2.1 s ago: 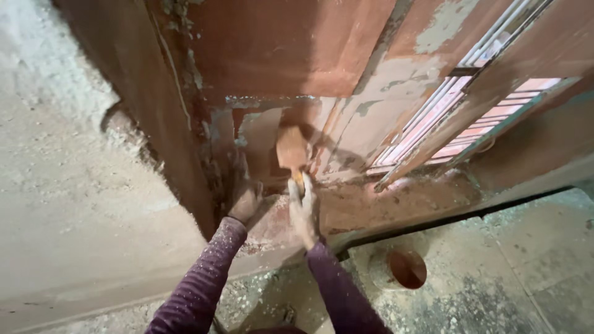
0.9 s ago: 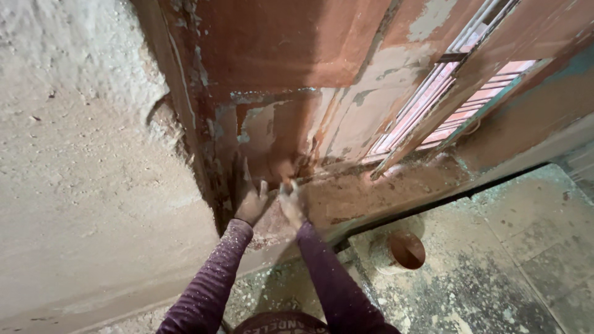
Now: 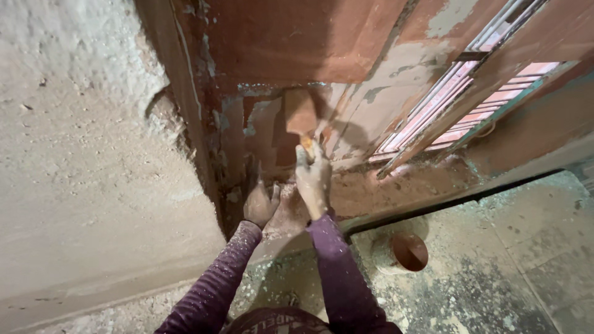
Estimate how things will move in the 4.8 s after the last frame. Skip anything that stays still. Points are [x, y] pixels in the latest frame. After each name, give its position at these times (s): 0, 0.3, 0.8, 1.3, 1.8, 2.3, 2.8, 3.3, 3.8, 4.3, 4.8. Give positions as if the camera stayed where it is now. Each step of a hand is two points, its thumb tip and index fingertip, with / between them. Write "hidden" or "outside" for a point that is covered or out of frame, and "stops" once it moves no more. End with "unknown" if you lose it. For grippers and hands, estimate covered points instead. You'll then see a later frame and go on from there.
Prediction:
wide paintbrush with orange handle: [303, 124] [294, 173] [290, 183] [299, 153] [300, 130] [298, 138] [294, 178] [286, 197] [285, 197] [284, 192] [280, 194]
left hand: [279, 186]/[266, 178] [276, 193]/[254, 167] [278, 189]/[263, 170] [276, 197]/[264, 179] [279, 190]/[276, 183] [277, 195]/[270, 192] [278, 195]/[270, 180] [278, 200]/[275, 196] [274, 209]/[267, 200] [269, 209]/[258, 200] [267, 208]/[259, 201]
right hand: [300, 155]/[305, 150] [286, 178]/[291, 174] [285, 179]/[289, 178] [295, 170]/[301, 166] [299, 160]/[305, 154] [296, 170]/[302, 163] [290, 187]/[295, 184] [283, 191]/[289, 186] [277, 192]/[285, 182] [277, 189]/[284, 183] [271, 190]/[284, 178]

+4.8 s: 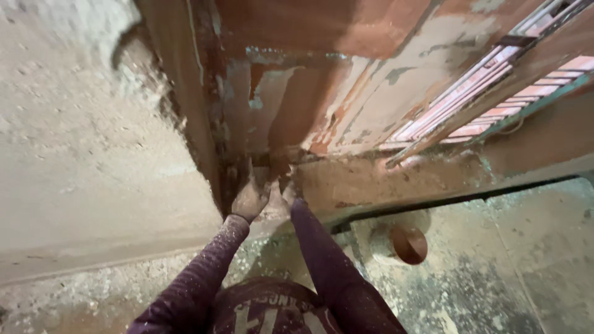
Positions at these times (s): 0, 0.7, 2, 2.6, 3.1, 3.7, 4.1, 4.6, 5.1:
wide paintbrush with orange handle: [282, 173] [282, 167] [290, 150] [290, 148] [282, 170] [288, 168] [332, 98] [321, 112] [300, 137]
left hand: [267, 185]/[260, 177] [268, 184]/[254, 166] [271, 171]/[264, 170] [269, 174]/[261, 169] [269, 177]/[256, 166] [269, 177]/[256, 163] [276, 180]/[266, 163] [276, 177]/[262, 166] [271, 168]/[244, 148]
right hand: [273, 167]/[288, 156] [272, 170]/[287, 163] [286, 156]/[290, 152] [285, 158]/[291, 155] [273, 172]/[272, 168] [280, 167]/[283, 162] [327, 133]/[329, 127] [316, 148]/[322, 141] [296, 151]/[300, 153]

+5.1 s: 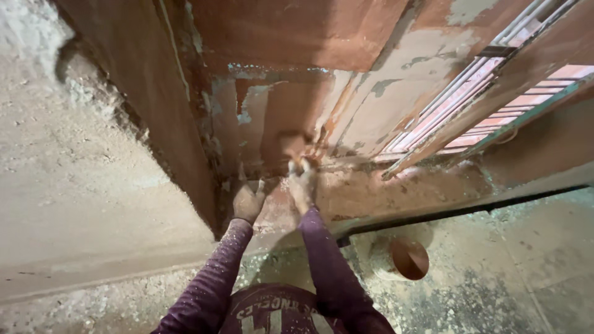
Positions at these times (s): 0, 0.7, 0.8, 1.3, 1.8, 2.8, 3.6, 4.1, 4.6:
wide paintbrush with orange handle: [294, 150] [293, 124] [293, 118] [285, 134] [282, 171] [267, 173] [272, 170] [286, 130] [282, 140]
left hand: [265, 182]/[238, 162] [263, 184]/[252, 192] [262, 186]/[252, 193] [263, 187]/[257, 191] [261, 187]/[256, 191] [257, 186]/[230, 164] [256, 189]/[237, 169] [253, 189]/[232, 168] [255, 185]/[238, 168]
right hand: [291, 164]/[295, 166] [292, 153]/[300, 146] [291, 146]/[301, 139] [278, 153]/[288, 149] [277, 172]/[284, 173] [269, 187]/[273, 185] [266, 179]/[266, 173] [280, 163]/[290, 154] [276, 163]/[285, 158]

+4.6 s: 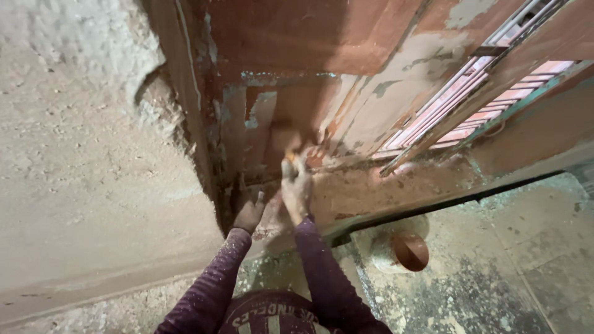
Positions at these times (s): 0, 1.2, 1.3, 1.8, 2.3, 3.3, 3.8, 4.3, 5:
wide paintbrush with orange handle: [290, 145] [299, 173] [302, 161] [295, 180] [295, 179] [317, 120] [308, 133] [292, 181] [300, 186]
left hand: [263, 190]/[245, 174] [275, 197]/[258, 179] [277, 199]/[265, 181] [280, 193]/[260, 171] [274, 190]/[249, 170] [277, 194]/[261, 174] [277, 193]/[266, 177] [273, 190]/[257, 173] [275, 190]/[257, 170]
right hand: [285, 168]/[292, 162] [296, 181]/[302, 178] [300, 176]/[305, 175] [285, 191]/[287, 191] [285, 180]/[280, 178] [315, 151]/[320, 144] [306, 157]/[311, 152] [286, 177]/[293, 179] [298, 178]/[305, 172]

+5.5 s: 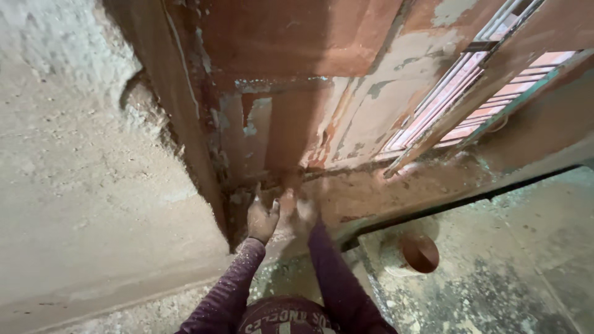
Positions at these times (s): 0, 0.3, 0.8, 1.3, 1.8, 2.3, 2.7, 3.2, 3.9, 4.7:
wide paintbrush with orange handle: [293, 185] [300, 137] [291, 170] [288, 203] [291, 168] [298, 122] [295, 149] [286, 186] [301, 147] [304, 132]
left hand: [277, 201]/[262, 185] [278, 202]/[266, 192] [275, 201]/[258, 188] [275, 198]/[270, 193] [276, 201]/[264, 196] [276, 205]/[268, 217] [275, 200]/[269, 208] [278, 199]/[265, 192] [278, 178]/[257, 156] [275, 181]/[249, 161]
right hand: [297, 178]/[305, 170] [301, 169]/[309, 162] [287, 175]/[293, 165] [280, 189]/[292, 179] [282, 179]/[290, 172] [294, 159]/[304, 149] [290, 168]/[297, 161] [283, 179]/[288, 171] [297, 168]/[303, 165] [304, 160]/[309, 157]

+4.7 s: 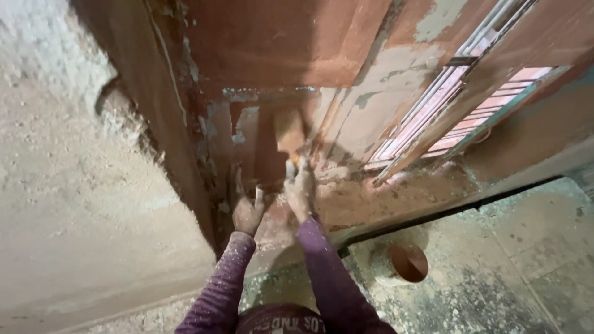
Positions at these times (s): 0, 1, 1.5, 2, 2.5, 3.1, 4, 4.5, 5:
wide paintbrush with orange handle: [291, 141] [295, 178] [293, 213] [300, 157] [322, 116] [293, 130] [269, 202] [273, 166] [282, 137]
left hand: [261, 189]/[235, 169] [265, 196]/[241, 176] [265, 192]/[243, 172] [268, 198]/[252, 179] [269, 199]/[262, 191] [256, 201]/[252, 208] [253, 202]/[235, 185] [255, 205]/[248, 203] [254, 209]/[250, 213]
right hand: [291, 169]/[296, 166] [294, 178]/[302, 177] [290, 188]/[296, 187] [301, 174]/[308, 172] [322, 146]/[330, 140] [289, 160]/[298, 154] [267, 200]/[276, 184] [269, 183]/[274, 175] [277, 172]/[282, 155]

